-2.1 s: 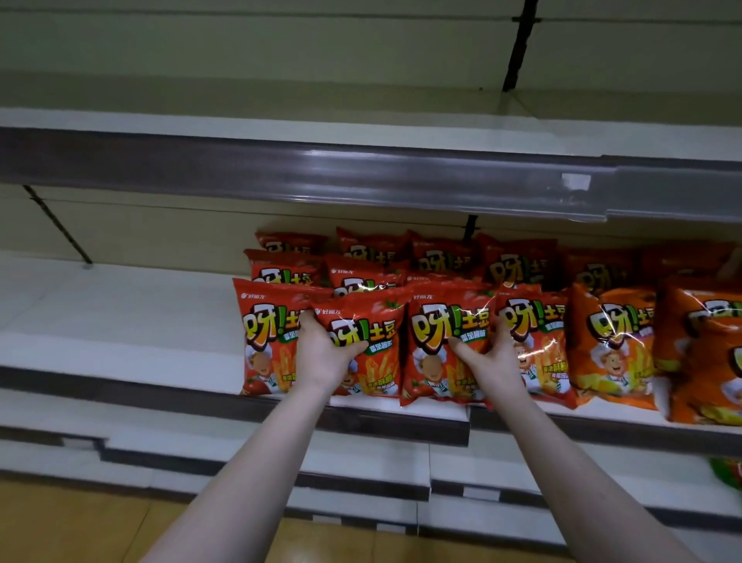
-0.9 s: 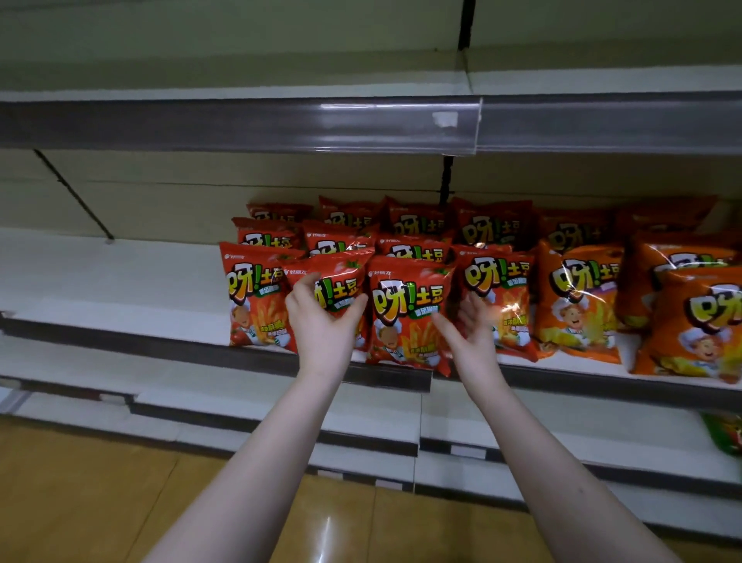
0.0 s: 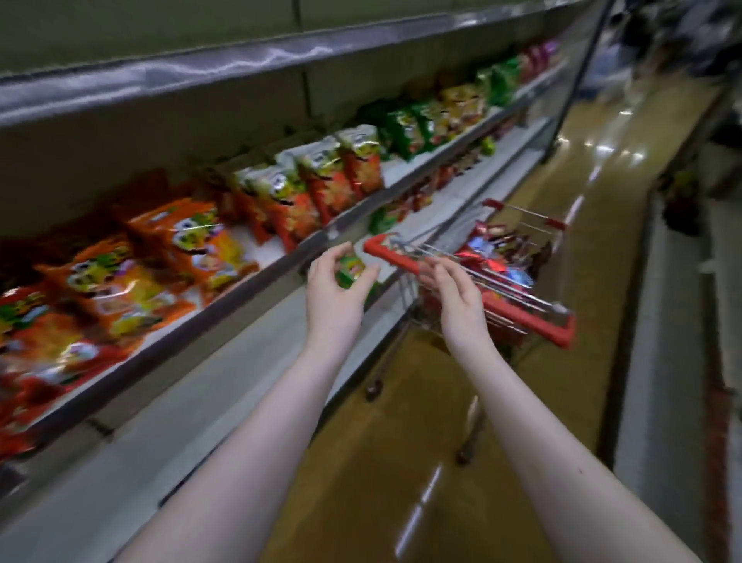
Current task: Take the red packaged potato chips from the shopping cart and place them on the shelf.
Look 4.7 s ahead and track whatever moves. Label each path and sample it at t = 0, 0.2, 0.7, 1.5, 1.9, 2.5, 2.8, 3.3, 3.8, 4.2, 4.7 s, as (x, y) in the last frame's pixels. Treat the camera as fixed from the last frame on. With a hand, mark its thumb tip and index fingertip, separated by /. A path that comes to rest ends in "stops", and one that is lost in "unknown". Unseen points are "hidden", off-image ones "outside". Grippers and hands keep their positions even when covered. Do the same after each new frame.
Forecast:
red Copico tomato chip bag: (510, 279) (510, 279) (510, 279) (510, 279) (510, 279) (507, 276) (507, 260) (502, 226) (494, 248) (503, 228) (526, 177)
red Copico tomato chip bag: (478, 251) (478, 251) (478, 251) (478, 251) (478, 251) (478, 251) (476, 246) (477, 248) (477, 250) (501, 224) (543, 173)
left hand: (377, 259)/(357, 242) (504, 256)/(481, 239) (560, 221)/(547, 212) (506, 217)/(501, 214) (507, 244)/(489, 250) (518, 279)/(484, 281) (512, 265)/(486, 264) (493, 214)/(467, 233) (488, 233)/(467, 248) (500, 211)/(475, 225) (530, 155)/(497, 167)
right hand: (432, 265)/(421, 258) (549, 261)/(535, 254) (602, 235)/(584, 232) (532, 214)/(524, 216) (511, 231)/(504, 235) (492, 243)/(489, 244) (490, 235)/(486, 237) (494, 215)/(488, 226) (483, 245)/(474, 250) (501, 223)/(495, 224) (539, 173)/(541, 163)

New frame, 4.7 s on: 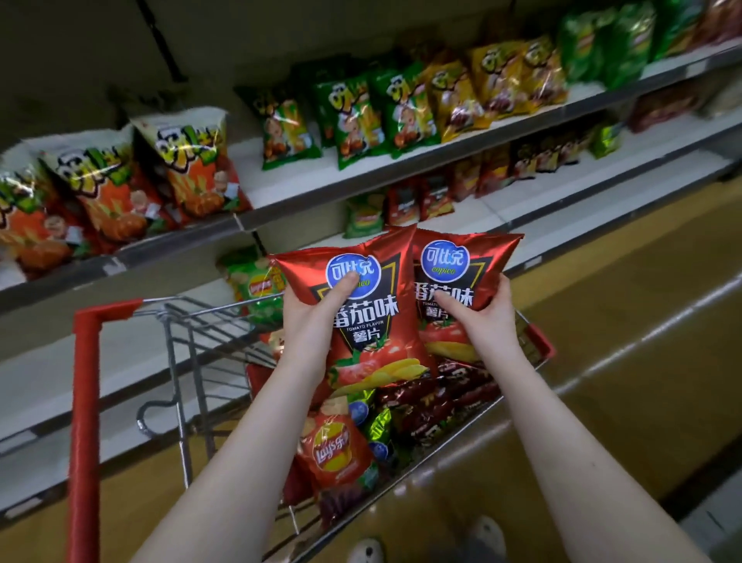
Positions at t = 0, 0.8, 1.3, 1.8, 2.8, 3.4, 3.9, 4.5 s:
red Copico tomato chip bag: (357, 311) (596, 206) (561, 154) (551, 142) (452, 217) (431, 213) (419, 216) (414, 220)
red Copico tomato chip bag: (454, 296) (666, 200) (613, 144) (574, 139) (470, 205) (453, 202) (447, 207) (444, 208)
left hand: (362, 275)/(329, 264) (626, 169)/(547, 173) (568, 127)/(522, 134) (552, 123)/(522, 134) (448, 207)/(436, 211) (428, 205)/(413, 206) (419, 209)/(401, 210) (415, 211)/(392, 213)
right hand: (436, 296)/(477, 268) (651, 192)/(672, 175) (608, 138)/(615, 126) (572, 133)/(569, 120) (468, 203)/(465, 194) (455, 203)/(459, 187) (449, 207)/(454, 193) (448, 210)/(450, 194)

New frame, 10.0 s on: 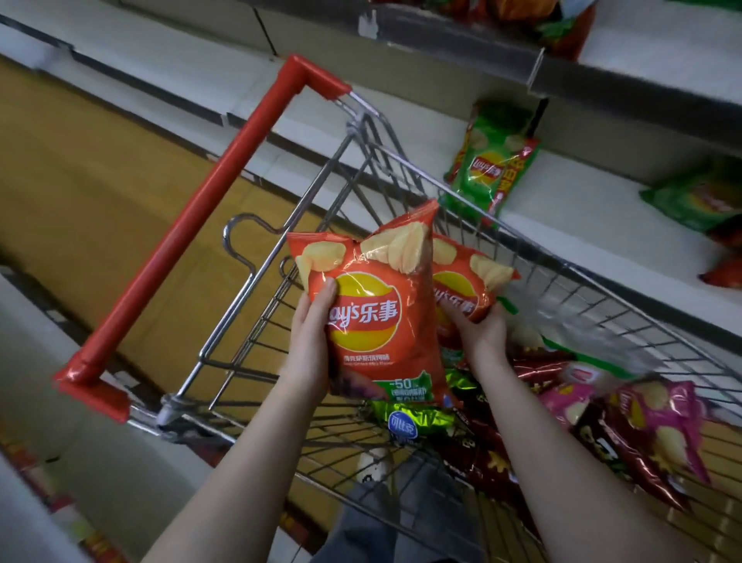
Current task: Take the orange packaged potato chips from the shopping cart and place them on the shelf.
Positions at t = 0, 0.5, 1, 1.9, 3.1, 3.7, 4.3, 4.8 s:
orange Lay's chip bag: (371, 311) (428, 318) outside hidden outside outside outside outside
orange Lay's chip bag: (461, 296) (615, 330) hidden hidden outside outside outside outside
left hand: (339, 280)/(345, 282) (386, 250)/(383, 239) unknown
right hand: (443, 298)/(471, 295) (598, 334)/(682, 310) unknown

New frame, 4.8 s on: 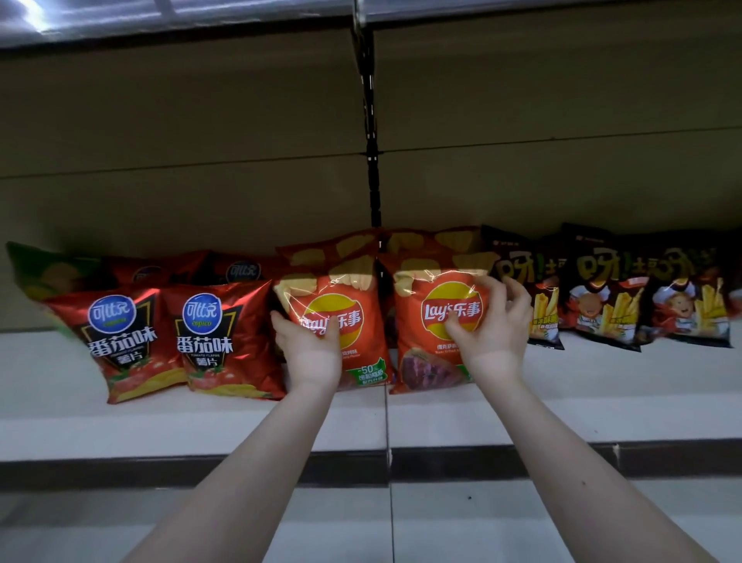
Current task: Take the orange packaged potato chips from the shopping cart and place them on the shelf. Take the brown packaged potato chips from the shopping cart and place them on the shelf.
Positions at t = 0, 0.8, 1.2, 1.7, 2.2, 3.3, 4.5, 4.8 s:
left hand: (337, 314)/(275, 309) (339, 299)/(345, 286) unknown
right hand: (448, 312)/(479, 279) (465, 306)/(463, 288) unknown

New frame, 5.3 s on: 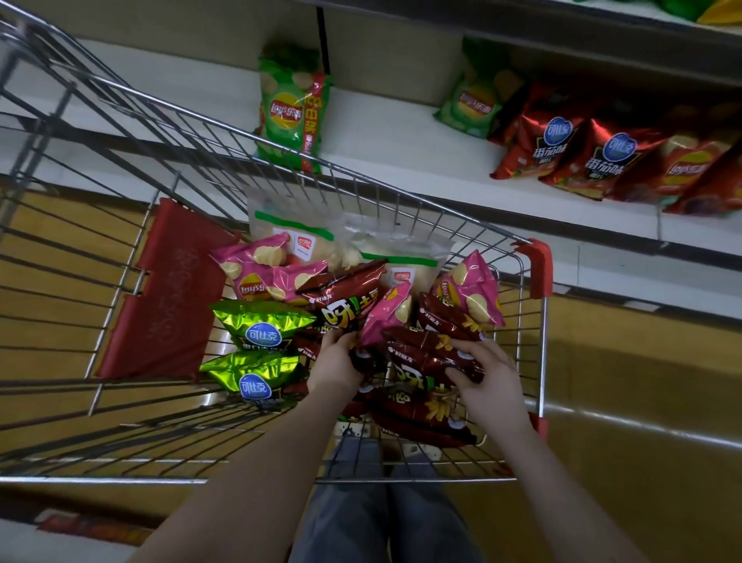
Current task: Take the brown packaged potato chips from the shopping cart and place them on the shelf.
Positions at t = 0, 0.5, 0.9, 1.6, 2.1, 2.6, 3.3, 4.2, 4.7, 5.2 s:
brown Ya Tudou chip bag: (345, 358) (349, 363) (346, 348) (356, 303) (436, 320) (469, 320) (378, 259) outside outside outside
brown Ya Tudou chip bag: (429, 366) (440, 351) (460, 331) (532, 313) (597, 315) (591, 349) (533, 315) outside outside outside
left hand: (361, 371)/(355, 330) (354, 353)/(353, 337) (345, 324)/(330, 313) (244, 186)/(266, 235) (366, 216)/(417, 263) (510, 375)/(401, 284) (384, 228)/(336, 213) outside outside outside
right hand: (448, 370)/(449, 340) (458, 350)/(466, 320) (477, 313)/(489, 281) (585, 226)/(594, 193) (641, 287)/(657, 191) (595, 335)/(644, 266) (531, 280)/(619, 238) outside outside outside

